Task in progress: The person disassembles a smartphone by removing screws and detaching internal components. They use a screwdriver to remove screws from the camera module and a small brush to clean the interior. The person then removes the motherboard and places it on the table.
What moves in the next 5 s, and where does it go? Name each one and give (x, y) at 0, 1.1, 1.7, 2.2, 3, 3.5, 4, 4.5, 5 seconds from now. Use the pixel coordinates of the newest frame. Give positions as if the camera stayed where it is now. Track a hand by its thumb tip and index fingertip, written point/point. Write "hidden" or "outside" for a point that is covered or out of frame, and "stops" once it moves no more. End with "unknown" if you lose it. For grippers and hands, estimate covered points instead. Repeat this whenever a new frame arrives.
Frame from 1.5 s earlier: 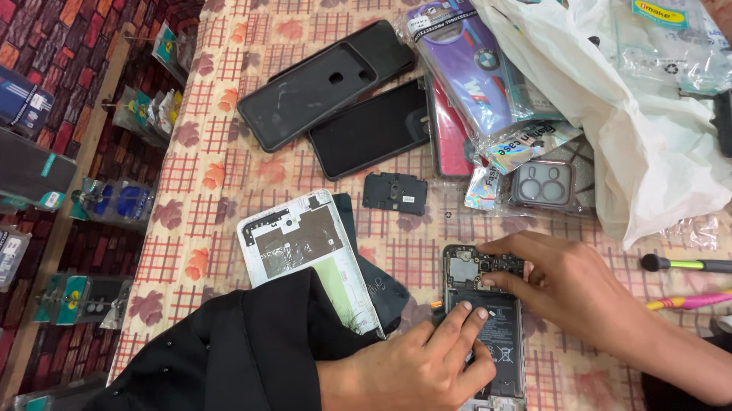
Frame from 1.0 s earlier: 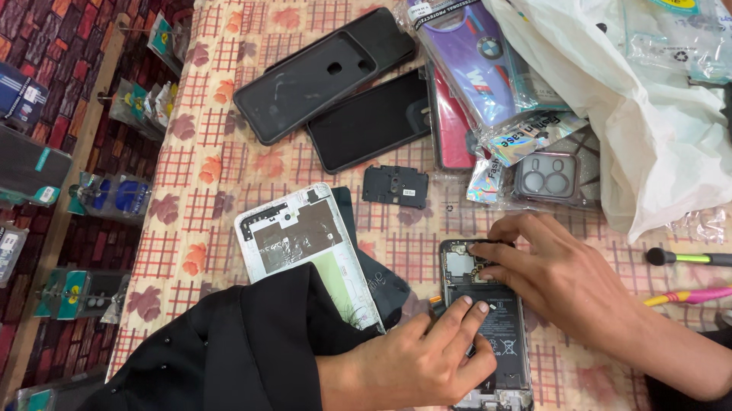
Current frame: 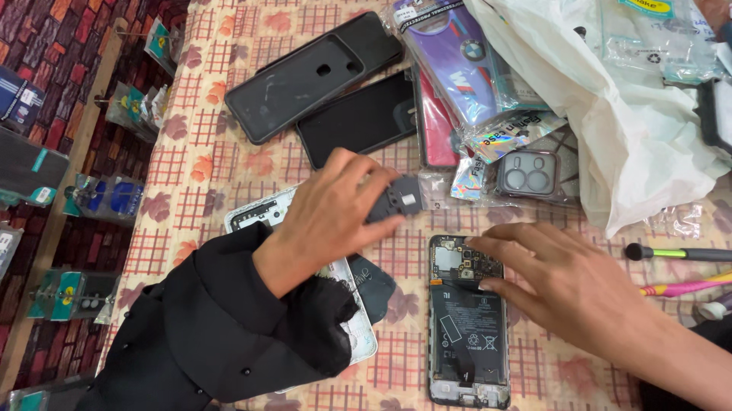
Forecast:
black plastic motherboard cover with white label: (393, 200) (450, 243) (445, 237) (442, 235) (435, 226) stops
left hand: (400, 225)/(393, 177) (448, 269)/(438, 232) (447, 262)/(433, 229) (443, 260)/(429, 228) (437, 248)/(421, 221) (434, 248)/(419, 221) (436, 248)/(418, 221) (435, 251)/(418, 223) (437, 256)/(421, 225)
right hand: (491, 284)/(480, 241) (486, 302)/(483, 282) (489, 288)/(485, 273) (503, 305)/(494, 294) (483, 294)/(481, 276) (498, 300)/(485, 278) (454, 321)/(437, 294) (458, 300)/(445, 274) (460, 301)/(444, 273)

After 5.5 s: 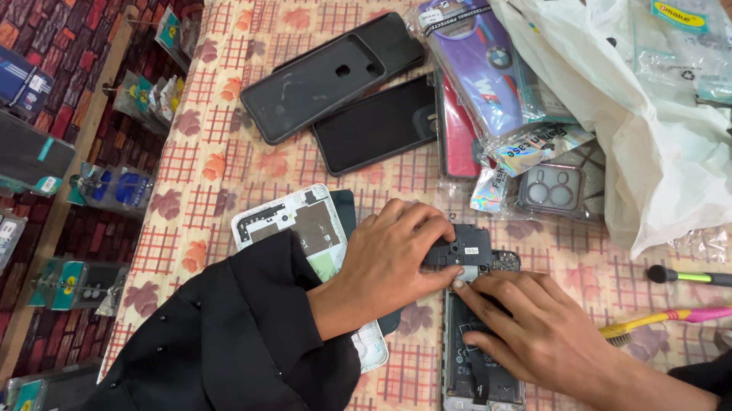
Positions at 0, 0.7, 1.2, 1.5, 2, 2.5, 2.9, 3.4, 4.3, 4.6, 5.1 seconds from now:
black plastic motherboard cover with white label: (457, 247) (458, 244) (461, 243) (458, 245) (459, 246) (462, 244) (465, 254) (496, 266) (480, 282) stops
left hand: (457, 273)/(444, 239) (457, 272)/(445, 237) (458, 272)/(447, 236) (465, 278)/(443, 241) (461, 289)/(445, 236) (463, 289)/(446, 238) (467, 288)/(448, 240) (462, 268)/(479, 249) (460, 319)/(472, 279) (457, 313)/(470, 284) (453, 305)/(454, 284)
right hand: (470, 340)/(463, 287) (474, 323)/(468, 287) (499, 339)/(465, 310) (501, 331)/(473, 304) (498, 331)/(472, 305) (498, 330)/(475, 306) (500, 331)/(474, 306) (502, 341)/(481, 302) (499, 310)/(506, 252) (497, 309)/(506, 254) (498, 303)/(500, 259)

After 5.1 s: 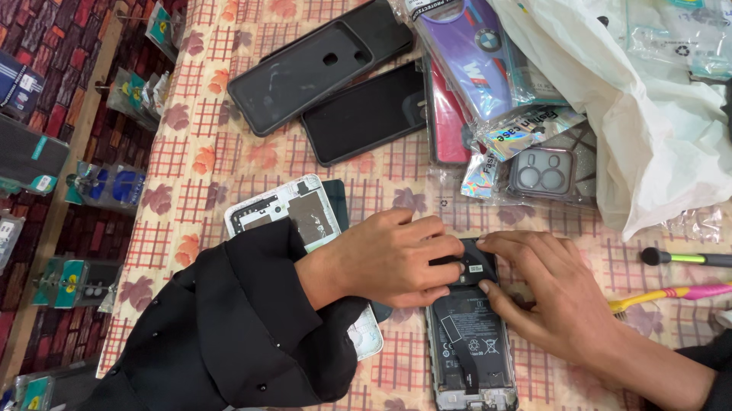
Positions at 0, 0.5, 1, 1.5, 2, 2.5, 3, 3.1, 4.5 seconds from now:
green and black screwdriver: (691, 258) (691, 258) (691, 258) (674, 254) (601, 248) (593, 245) (531, 256) stops
left hand: (443, 291)/(444, 270) (452, 284)/(453, 270) (452, 296)/(446, 275) (455, 300)/(456, 274) (453, 278)/(462, 268) (441, 272)/(461, 271) stops
right hand: (489, 288)/(490, 243) (494, 285)/(486, 258) (511, 296)/(490, 265) (648, 262)/(623, 232) (637, 243)/(660, 225) (546, 269)/(616, 221) (571, 260)/(508, 265) (570, 260)/(507, 265) (529, 273)/(526, 234)

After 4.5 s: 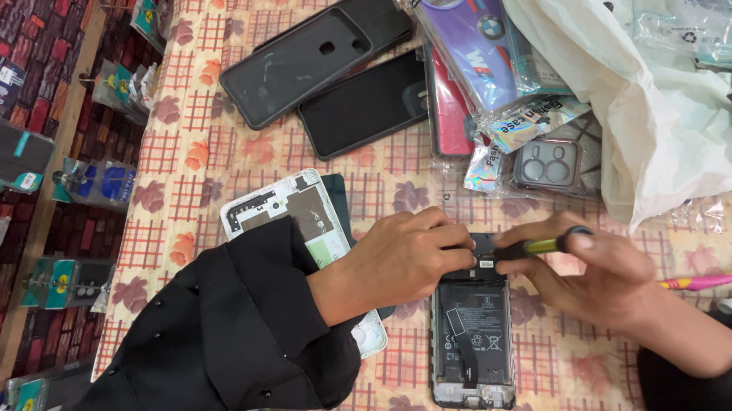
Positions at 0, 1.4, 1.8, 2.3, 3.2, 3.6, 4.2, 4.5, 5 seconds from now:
green and black screwdriver: (538, 245) (538, 250) (536, 264) (541, 249) (527, 253) (532, 236) (527, 248) (525, 255) (677, 274)
left hand: (444, 266)/(466, 263) (446, 262)/(466, 259) (447, 262)/(468, 261) (447, 262)/(466, 259) (460, 289)/(469, 223) (460, 275)/(464, 236) (442, 287)/(454, 249) (440, 281)/(441, 245) (442, 270)/(451, 253)
right hand: (534, 266)/(532, 226) (516, 277)/(540, 251) (524, 283)/(503, 259) (517, 281)/(527, 259) (515, 276)/(543, 254) (524, 257)/(561, 231) (503, 295)/(552, 244) (500, 264)/(557, 244) (602, 286)/(628, 248)

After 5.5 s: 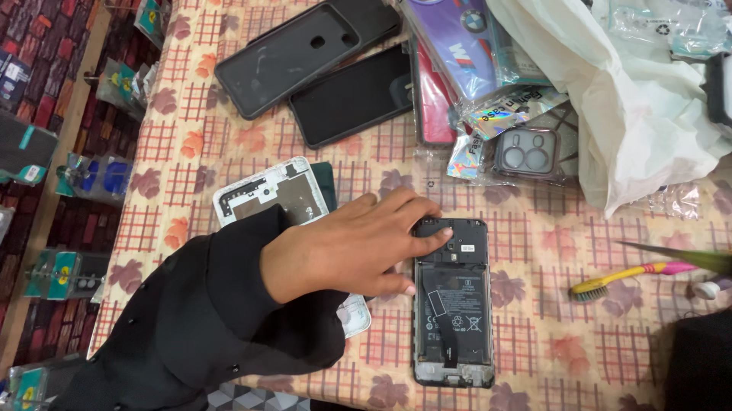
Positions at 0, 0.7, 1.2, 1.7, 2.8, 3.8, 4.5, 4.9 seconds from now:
green and black screwdriver: (698, 259) (557, 224) (559, 230) (546, 231) (496, 234) (504, 231) (505, 240) (512, 232)
left hand: (405, 292)/(445, 235) (467, 306)/(455, 220) (463, 282)/(456, 226) (462, 278)/(448, 229) (465, 276)/(442, 233) (464, 272)/(457, 206) (465, 275)/(457, 215) (464, 275)/(460, 212)
right hand: (624, 272)/(635, 243) (530, 250)/(597, 217) (517, 250)/(606, 219) (506, 249)/(598, 219) (501, 262)/(520, 227) (495, 252)/(535, 218) (493, 250)/(533, 224) (493, 252)/(543, 218)

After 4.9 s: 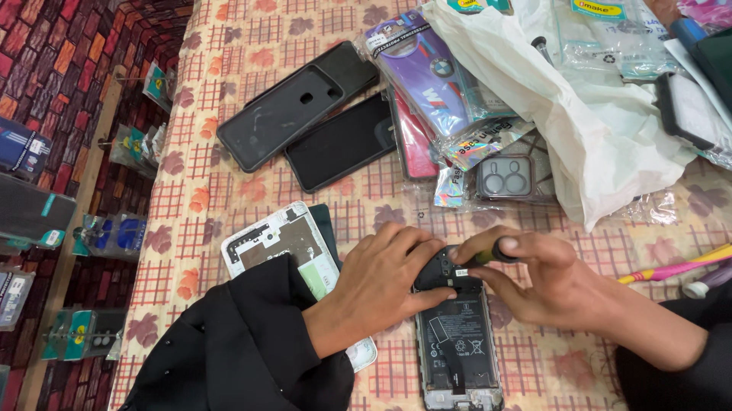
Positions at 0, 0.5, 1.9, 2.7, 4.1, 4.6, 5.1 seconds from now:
black plastic motherboard cover with white label: (446, 269) (441, 271) (362, 191) (362, 200) (360, 196) stops
green and black screwdriver: (483, 256) (485, 256) (535, 267) (411, 181) (373, 206) (391, 191) (400, 164)
left hand: (451, 300)/(441, 242) (445, 299)/(434, 249) (364, 202)/(346, 178) (363, 203)/(365, 181) (366, 198)/(364, 179) stops
right hand: (472, 276)/(501, 240) (471, 286)/(501, 247) (553, 283)/(549, 245) (399, 199)/(431, 164) (387, 219)/(388, 204) (381, 203)/(402, 183) (387, 183)/(421, 148)

